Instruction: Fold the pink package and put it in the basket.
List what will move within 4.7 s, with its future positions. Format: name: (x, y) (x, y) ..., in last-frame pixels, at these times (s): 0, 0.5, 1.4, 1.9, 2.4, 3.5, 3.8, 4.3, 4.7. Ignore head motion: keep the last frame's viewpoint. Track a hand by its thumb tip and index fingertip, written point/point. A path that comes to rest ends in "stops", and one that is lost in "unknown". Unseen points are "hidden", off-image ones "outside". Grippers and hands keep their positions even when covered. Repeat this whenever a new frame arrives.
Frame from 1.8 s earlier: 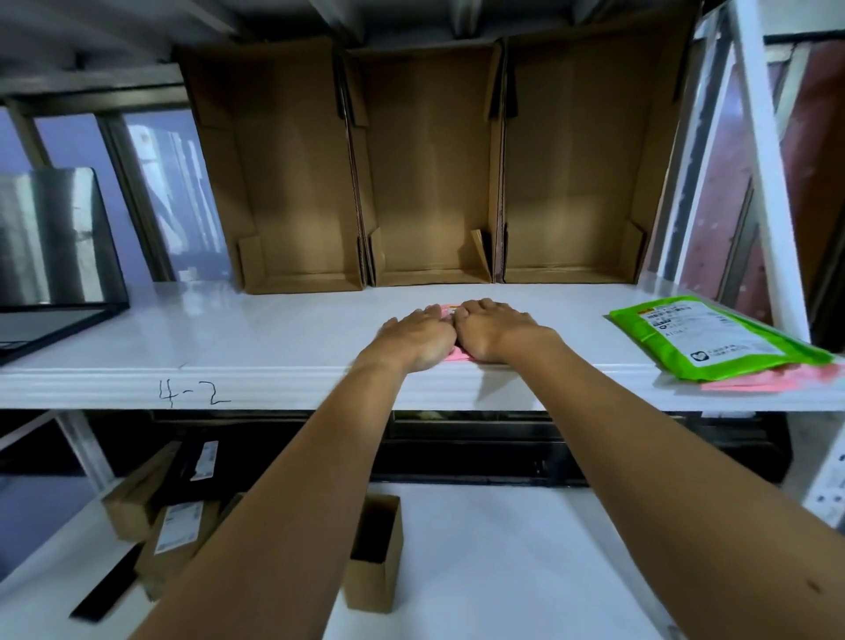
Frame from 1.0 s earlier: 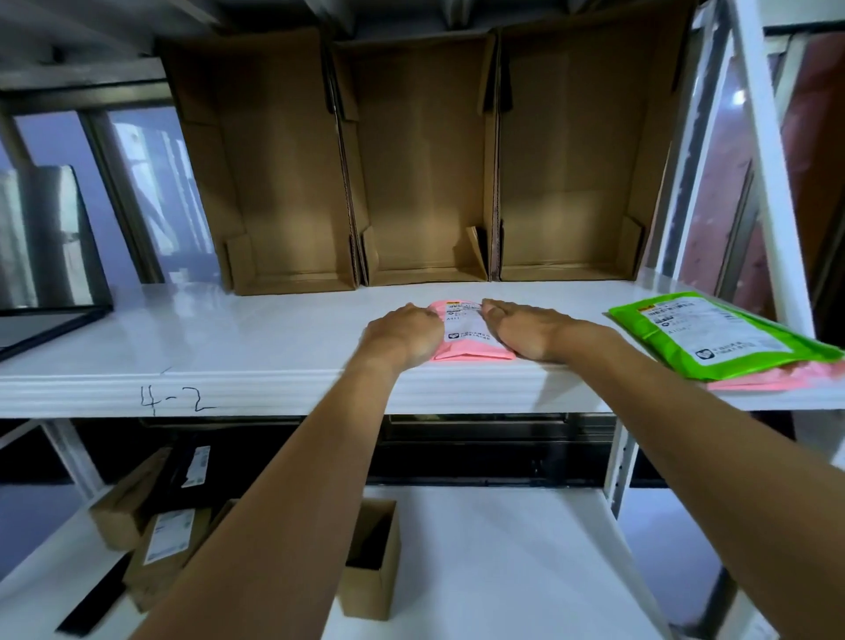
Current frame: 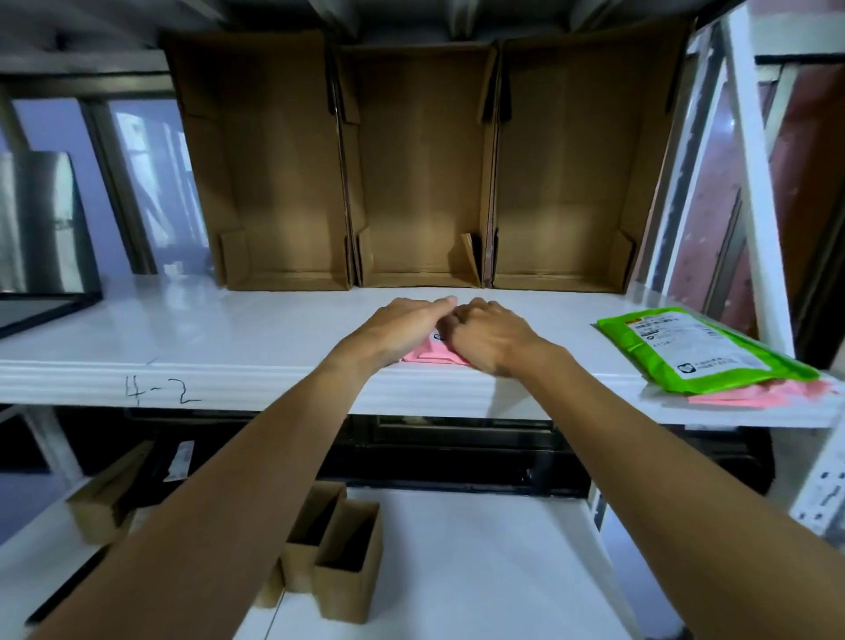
pink mailer package: (438, 338) (444, 348) (448, 349) (456, 334) (450, 333) (467, 358) (490, 403) (534, 580) outside
left hand: (457, 294)/(454, 322) (441, 299)/(443, 307) (447, 295)/(438, 304) (418, 294)/(416, 303) (411, 301)/(410, 331) (424, 338)/(419, 337) (447, 397)/(439, 389) (485, 564)/(476, 540) outside
right hand: (452, 318)/(459, 331) (437, 325)/(431, 313) (431, 326)/(425, 311) (472, 282)/(467, 316) (470, 302)/(484, 333) (509, 343)/(490, 316) (536, 399)/(513, 351) (595, 595)/(569, 521) outside/(588, 633)

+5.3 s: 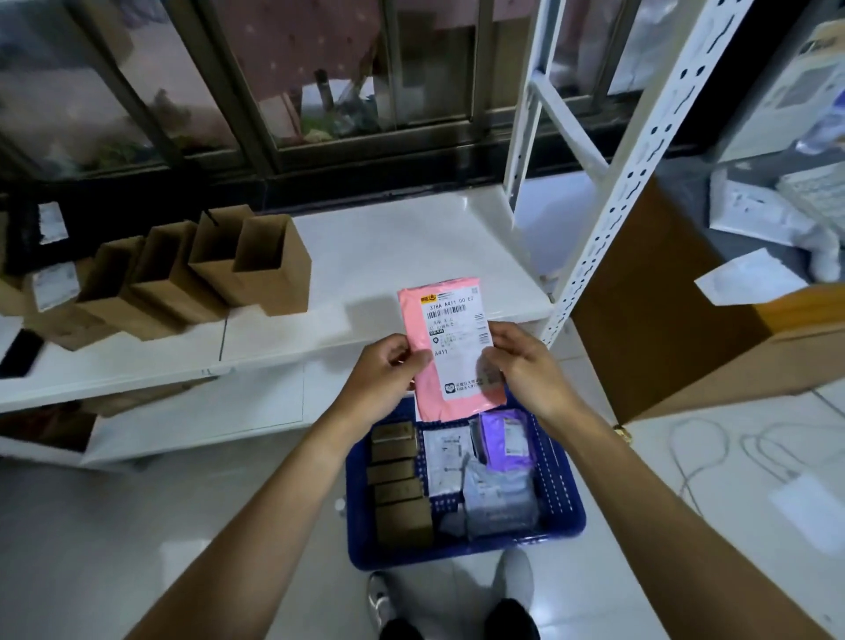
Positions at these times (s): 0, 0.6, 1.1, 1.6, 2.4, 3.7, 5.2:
pink mailer package: (452, 350) (500, 400) (524, 428) (527, 447) (516, 436) (511, 426) (499, 423)
left hand: (424, 354)/(429, 353) (462, 408)/(467, 404) (483, 437)/(484, 431) (497, 453)/(499, 451) (496, 449)/(499, 445) (514, 448)/(506, 422) (484, 432)/(480, 420)
right hand: (491, 357)/(472, 332) (517, 415)/(505, 407) (523, 461)/(520, 463) (532, 481)/(526, 474) (530, 463)/(524, 456) (512, 444)/(509, 424) (506, 433)/(509, 422)

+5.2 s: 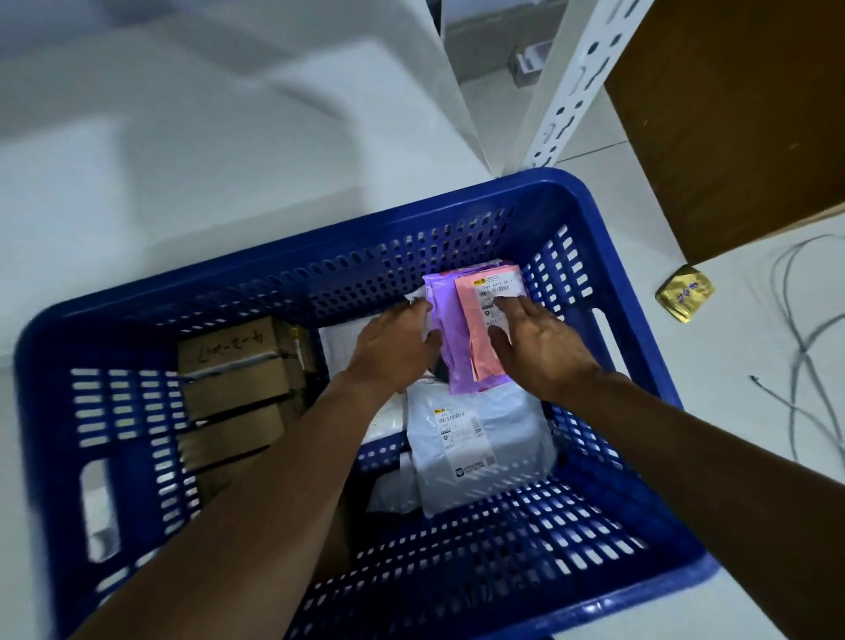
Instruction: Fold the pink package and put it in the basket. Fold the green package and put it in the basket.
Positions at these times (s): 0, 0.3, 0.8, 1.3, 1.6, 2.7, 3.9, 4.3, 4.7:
pink mailer package: (492, 317) (490, 353) (490, 353) (490, 353) (490, 353) hidden hidden hidden hidden
left hand: (439, 327)/(430, 298) (392, 329)/(393, 297) unknown
right hand: (495, 324)/(499, 295) (468, 327)/(471, 298) unknown

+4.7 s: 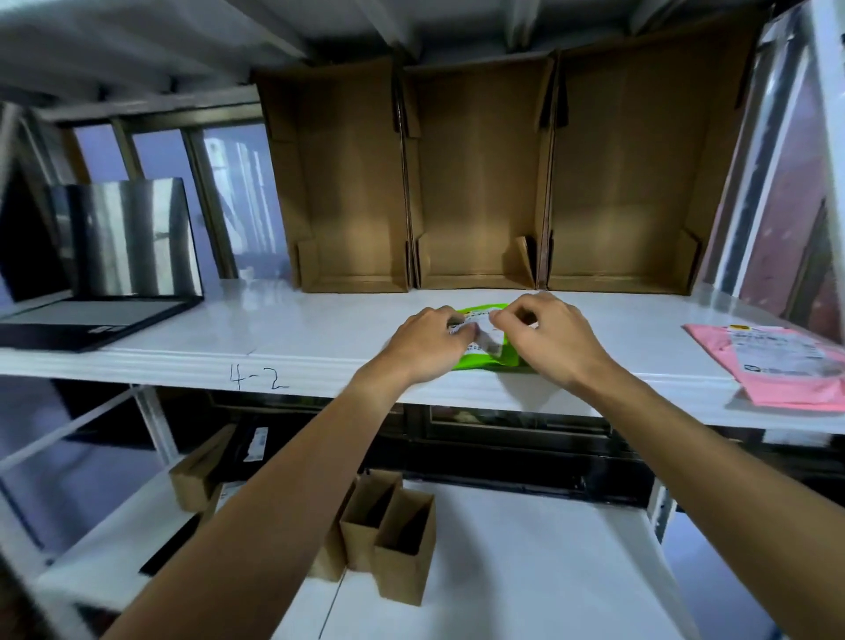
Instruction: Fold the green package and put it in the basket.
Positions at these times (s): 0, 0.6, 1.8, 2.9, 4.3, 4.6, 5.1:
green mailer package: (483, 337) (494, 343) (483, 338) (494, 337) stops
left hand: (475, 320)/(465, 320) (490, 332)/(489, 305) (454, 315)/(472, 300) (467, 320)/(480, 314) (492, 320)/(482, 306) stops
right hand: (494, 312)/(499, 323) (478, 294)/(476, 305) (489, 319)/(477, 311) (509, 315)/(501, 330) (479, 364)/(471, 308) (491, 368)/(477, 313) (497, 367)/(485, 310)

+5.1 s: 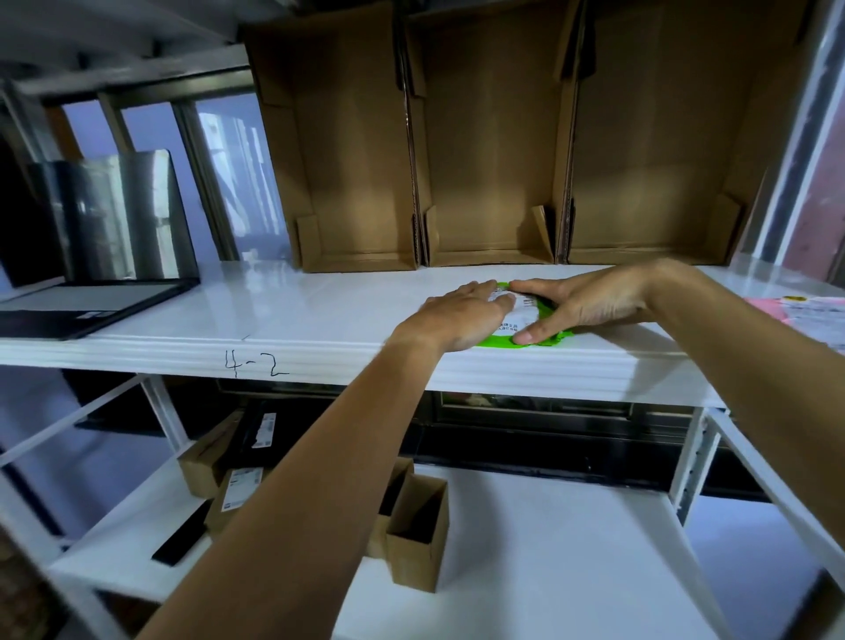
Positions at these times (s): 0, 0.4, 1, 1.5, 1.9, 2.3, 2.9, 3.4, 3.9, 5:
green mailer package: (515, 317) (517, 314) (500, 324) (498, 323) stops
left hand: (510, 293)/(494, 278) (512, 293)/(495, 279) (499, 309)/(495, 288) (494, 306)/(486, 297) (489, 289)/(473, 280) (464, 306)/(457, 289) (491, 304)/(501, 284) (492, 305)/(480, 289) (494, 302)/(479, 287) (485, 289)/(494, 283)
right hand: (517, 347)/(502, 286) (564, 353)/(533, 301) (485, 274)/(474, 283) (493, 277)/(494, 279) (511, 301)/(510, 282) (526, 313)/(524, 325) (507, 297)/(500, 277) (512, 300)/(510, 282) (511, 305)/(510, 289) (499, 292)/(494, 286)

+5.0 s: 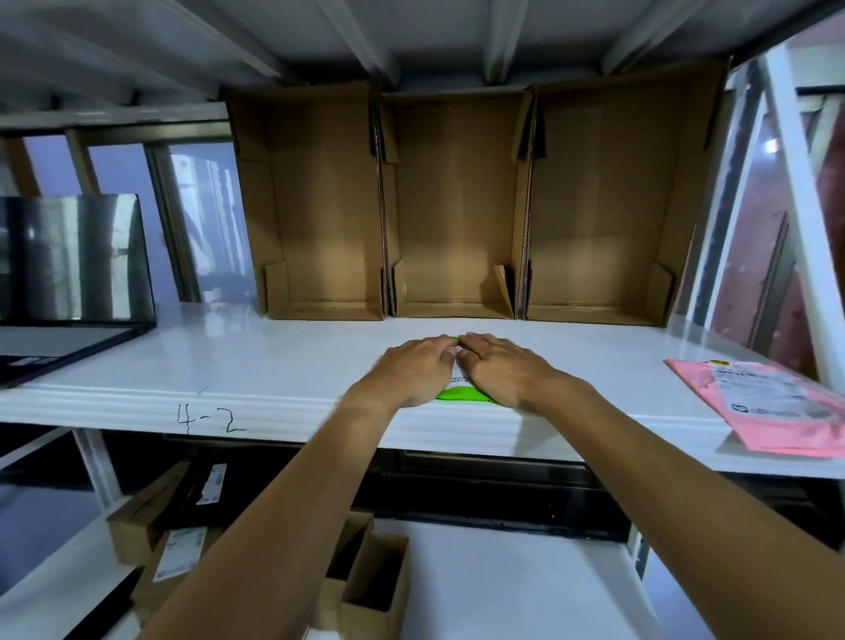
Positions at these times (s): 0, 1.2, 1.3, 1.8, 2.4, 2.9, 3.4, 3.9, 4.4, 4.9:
green mailer package: (462, 372) (467, 368) (467, 367) (474, 371) (487, 373) (504, 429) (553, 607) outside outside outside
left hand: (449, 345)/(458, 339) (433, 340)/(417, 348) (433, 339)/(417, 355) (450, 345)/(413, 357) (461, 346)/(428, 363) (453, 419)/(435, 431) (511, 611)/(526, 599) outside outside outside
right hand: (462, 349)/(457, 342) (491, 329)/(509, 324) (491, 327)/(514, 323) (487, 340)/(508, 324) (501, 365)/(517, 323) (526, 422)/(524, 369) (585, 613)/(567, 571) outside outside outside

